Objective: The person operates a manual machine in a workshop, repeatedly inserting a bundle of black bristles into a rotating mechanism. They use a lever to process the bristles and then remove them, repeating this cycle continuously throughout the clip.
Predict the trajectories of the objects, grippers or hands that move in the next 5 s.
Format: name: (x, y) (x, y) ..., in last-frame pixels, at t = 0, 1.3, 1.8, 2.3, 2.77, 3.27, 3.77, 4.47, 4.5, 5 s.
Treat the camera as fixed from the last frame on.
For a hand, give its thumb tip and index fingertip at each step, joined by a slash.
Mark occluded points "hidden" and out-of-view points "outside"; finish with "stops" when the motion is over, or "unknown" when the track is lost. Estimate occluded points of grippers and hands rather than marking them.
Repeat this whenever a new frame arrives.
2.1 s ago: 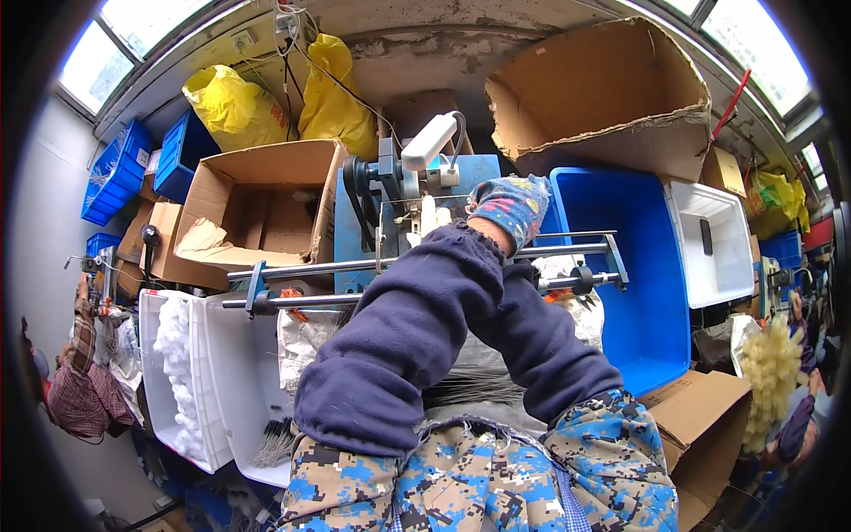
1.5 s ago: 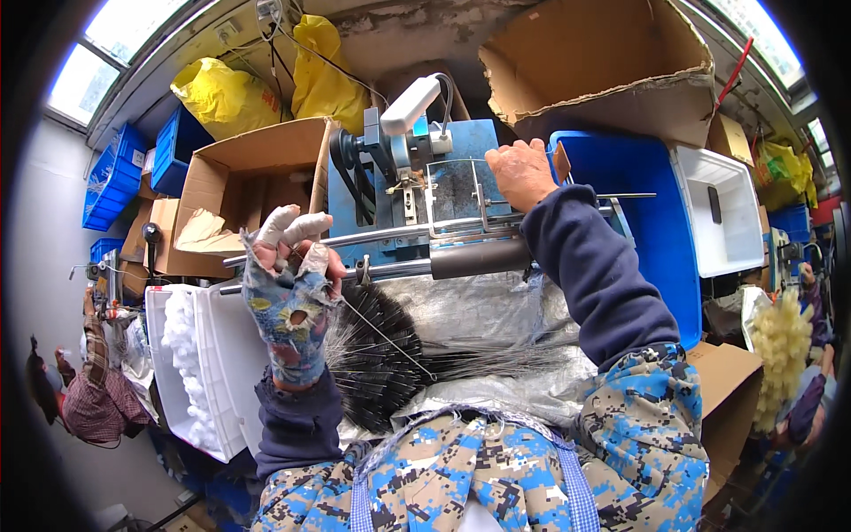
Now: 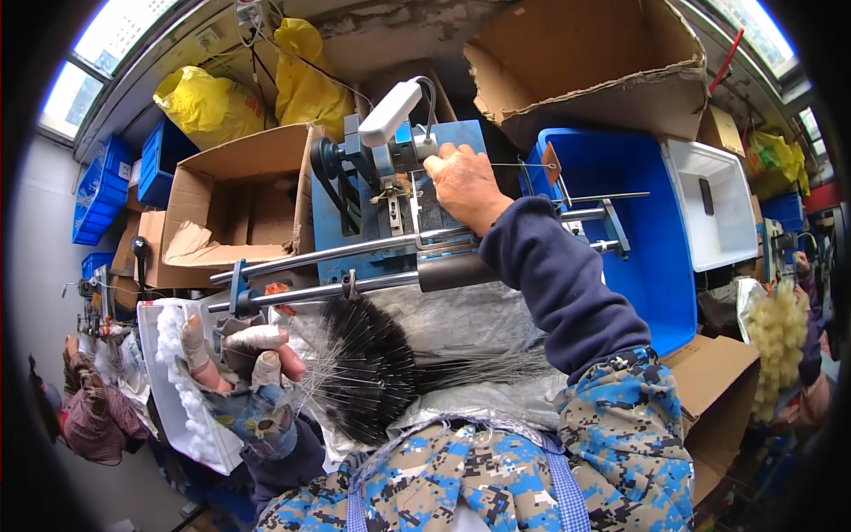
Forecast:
thin wire-stem black brush: hidden (330, 369) (303, 365) (476, 187) (488, 165) (484, 162) (476, 163) (478, 163) (480, 163) hidden
thin wire-stem black brush: hidden hidden hidden hidden hidden hidden (347, 377) (352, 366) (358, 365) (386, 356)
left hand: (268, 359)/(208, 308) (282, 328)/(262, 293) (223, 342)/(209, 314) (323, 330)/(314, 307) (351, 351)/(351, 326) (335, 345)/(304, 314) (302, 361)/(214, 319) (303, 337)/(264, 299) (310, 337)/(272, 297) (348, 347)/(323, 330)
right hand: (440, 177)/(434, 171) (460, 207)/(470, 175) (510, 307)/(492, 282) (452, 197)/(447, 192) (444, 179)/(442, 173) (435, 177)/(435, 169) (442, 212)/(459, 174) (477, 192)/(482, 169) (484, 177)/(487, 161) (436, 363)/(411, 313)

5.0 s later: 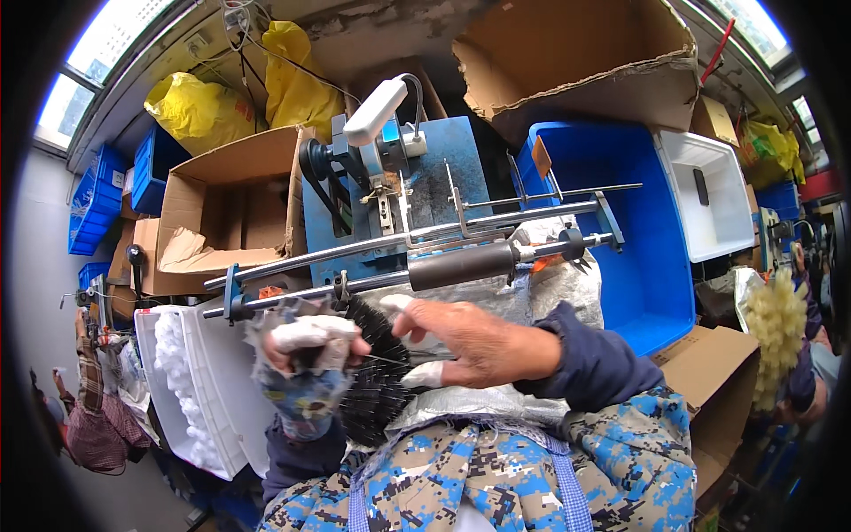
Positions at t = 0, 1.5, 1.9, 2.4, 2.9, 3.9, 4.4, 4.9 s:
sliding metal carriage with grey grip: (460, 266) (449, 270) (448, 270) (430, 272) (452, 267) stops
thin wire-stem black brush: (378, 356) (481, 157) (465, 160) (445, 162) hidden hidden hidden hidden
thin wire-stem black brush: hidden hidden (328, 385) (319, 372) (322, 372) (486, 159) (482, 161) (467, 158)
left hand: (339, 349)/(313, 332) (255, 379)/(194, 343) (259, 357)/(219, 317) (256, 336)/(228, 300) (239, 340)/(219, 298) (345, 340)/(351, 310) (347, 347)/(343, 317) (294, 352)/(252, 321)
right hand: (430, 361)/(402, 312) (432, 181)/(434, 162) (430, 211)/(445, 170) (418, 218)/(433, 176) (492, 194)/(490, 193) (437, 175)/(436, 172) (434, 175)/(431, 171) (441, 193)/(453, 165)

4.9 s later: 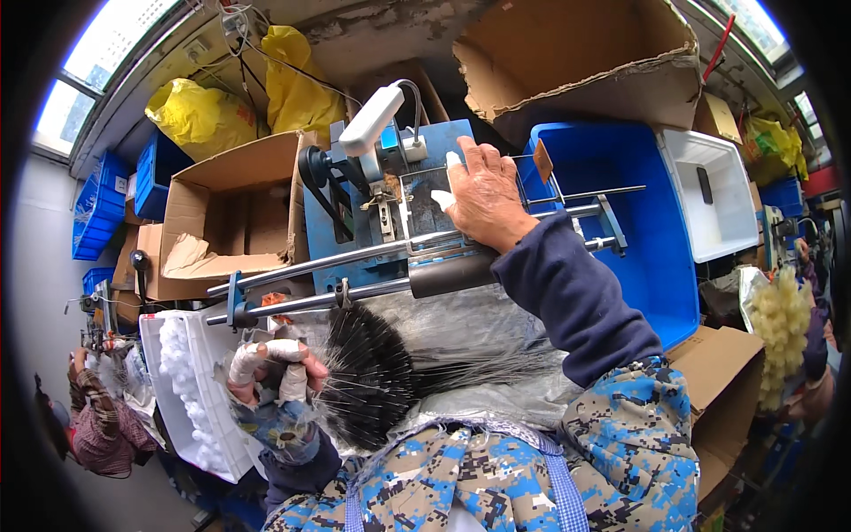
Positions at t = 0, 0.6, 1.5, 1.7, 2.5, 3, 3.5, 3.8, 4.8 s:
sliding metal carriage with grey grip: (455, 274) (391, 289) (451, 277) (451, 277) (451, 277) (451, 277) (456, 275) (435, 281) (462, 280)
thin wire-stem black brush: (465, 162) (411, 174) hidden hidden hidden hidden hidden hidden hidden
thin wire-stem black brush: (338, 380) (364, 377) (351, 360) (367, 317) (481, 165) (478, 160) (467, 163) (445, 167) (463, 162)
thin wire-stem black brush: hidden hidden hidden hidden hidden (346, 372) (361, 369) (361, 371) (367, 366)
left hand: (295, 363)/(253, 334) (324, 350)/(285, 314) (298, 336)/(274, 310) (339, 338)/(315, 314) (342, 336)/(338, 315) (299, 346)/(248, 301) (316, 337)/(270, 295) (320, 338)/(274, 295) (344, 303)/(322, 255)
right hand: (440, 199)/(452, 169) (377, 227)/(394, 179) (444, 346)/(422, 318) (404, 332)/(381, 315) (432, 183)/(431, 178) (424, 179)/(420, 173) (442, 218)/(455, 180) (413, 218)/(432, 172) (440, 207)/(453, 171)

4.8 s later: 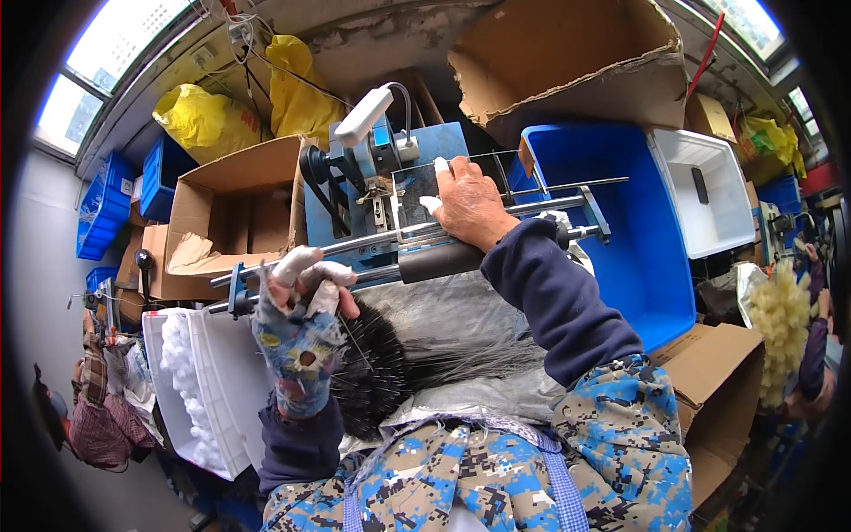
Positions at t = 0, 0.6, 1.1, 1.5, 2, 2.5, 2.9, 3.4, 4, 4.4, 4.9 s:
sliding metal carriage with grey grip: (444, 261) hidden hidden hidden (435, 260) (435, 260) (435, 260) (435, 260) (435, 260) (441, 259) (391, 273)
thin wire-stem black brush: (354, 339) hidden hidden hidden (282, 335) (397, 246) (455, 205) (471, 161) (466, 159) (454, 162) (412, 169)
thin wire-stem black brush: hidden hidden hidden hidden hidden hidden hidden hidden hidden (257, 383) (298, 385)
left hand: (334, 280)/(315, 235) (547, 153)/(540, 139) (497, 143)/(492, 144) (474, 118)/(476, 97) (210, 258)/(214, 197) (299, 384)/(256, 312) (335, 355)/(331, 323) (339, 355)/(316, 331) (341, 367)/(343, 339) (188, 422)/(200, 365) (232, 370)/(196, 320)
right hand: (431, 203)/(443, 170) (450, 220)/(456, 196) (379, 216)/(384, 195) (434, 217)/(441, 199) (495, 215)/(489, 209) (420, 288)/(397, 266) (444, 227)/(430, 213) (422, 176)/(423, 174) (419, 175)/(414, 175) (433, 208)/(446, 172) (382, 217)/(398, 175)

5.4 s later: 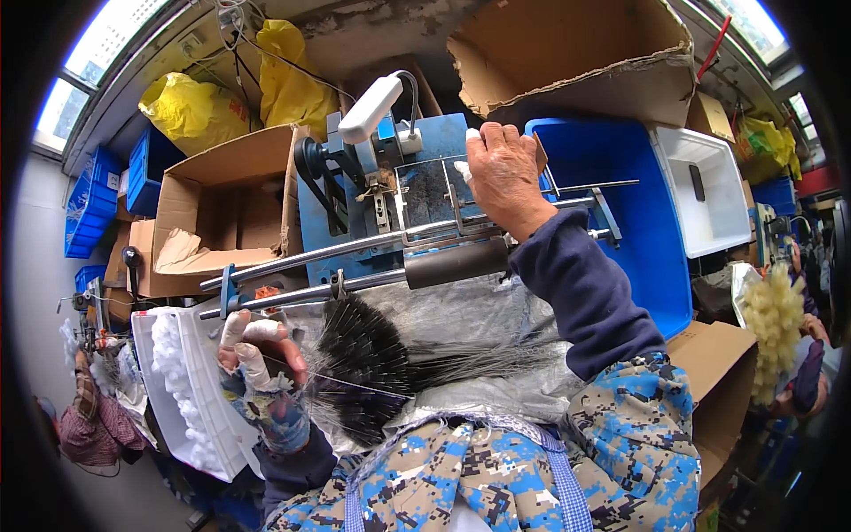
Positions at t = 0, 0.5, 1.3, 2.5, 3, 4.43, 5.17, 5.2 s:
sliding metal carriage with grey grip: (456, 263) (451, 264) (451, 264) (454, 265) (386, 279) (448, 264) stops
thin wire-stem black brush: (335, 380) (374, 361) (477, 157) (466, 156) (407, 165) hidden hidden hidden
thin wire-stem black brush: hidden hidden hidden (303, 401) (334, 397) (458, 279) (488, 159) (487, 157)
left hand: (229, 356)/(235, 305) (309, 363)/(306, 329) (328, 370)/(321, 347) (221, 371)/(217, 339) (260, 353)/(252, 324) (305, 421)/(282, 399) (272, 401)/(268, 388) (266, 399)/(262, 388)
right hand: (472, 168)/(474, 151) (411, 366)/(393, 323) (427, 172)/(423, 167) (437, 206)/(452, 166) (379, 213)/(396, 177) (457, 301)/(436, 284) (449, 180)/(441, 176) (444, 175)/(438, 172)

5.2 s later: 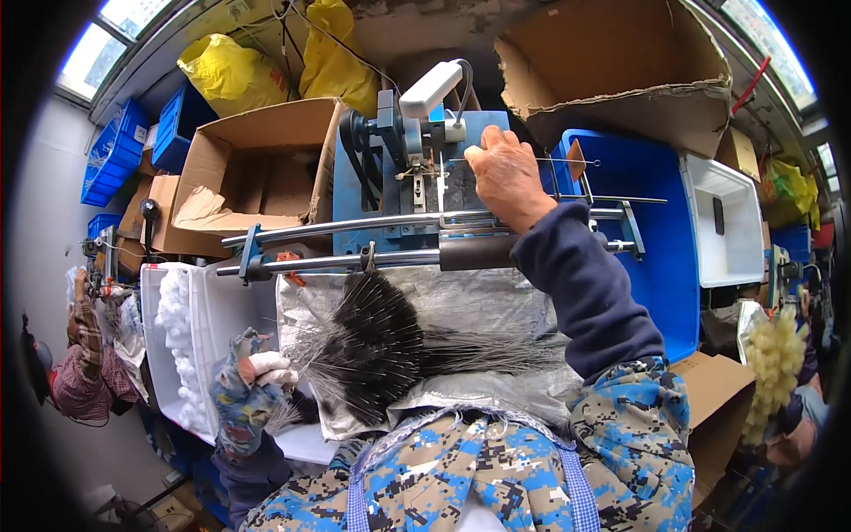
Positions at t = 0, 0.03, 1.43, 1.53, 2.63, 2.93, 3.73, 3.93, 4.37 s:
sliding metal carriage with grey grip: (483, 251) (483, 251) (483, 251) (483, 251) (469, 256) (416, 258) (490, 250) stops
thin wire-stem black brush: (527, 158) (526, 156) (517, 156) (516, 156) (486, 152) (447, 152) hidden hidden hidden
thin wire-stem black brush: hidden hidden (317, 361) (337, 372) (370, 362) (375, 363) (343, 344) (389, 320) (517, 155)
left hand: (281, 368)/(279, 355) (275, 366)/(273, 353) (265, 366)/(227, 315) (287, 353)/(258, 307) (333, 325)/(319, 287) (340, 323)/(325, 286) (265, 316)/(252, 282) (375, 332)/(349, 284) (338, 325)/(342, 305)
right hand: (487, 173)/(479, 168) (482, 168)/(476, 164) (470, 163)/(464, 157) (470, 163)/(464, 158) (455, 196)/(475, 158) (410, 198)/(433, 157) (495, 297)/(485, 268) (412, 340)/(394, 310) (472, 161)/(469, 157)

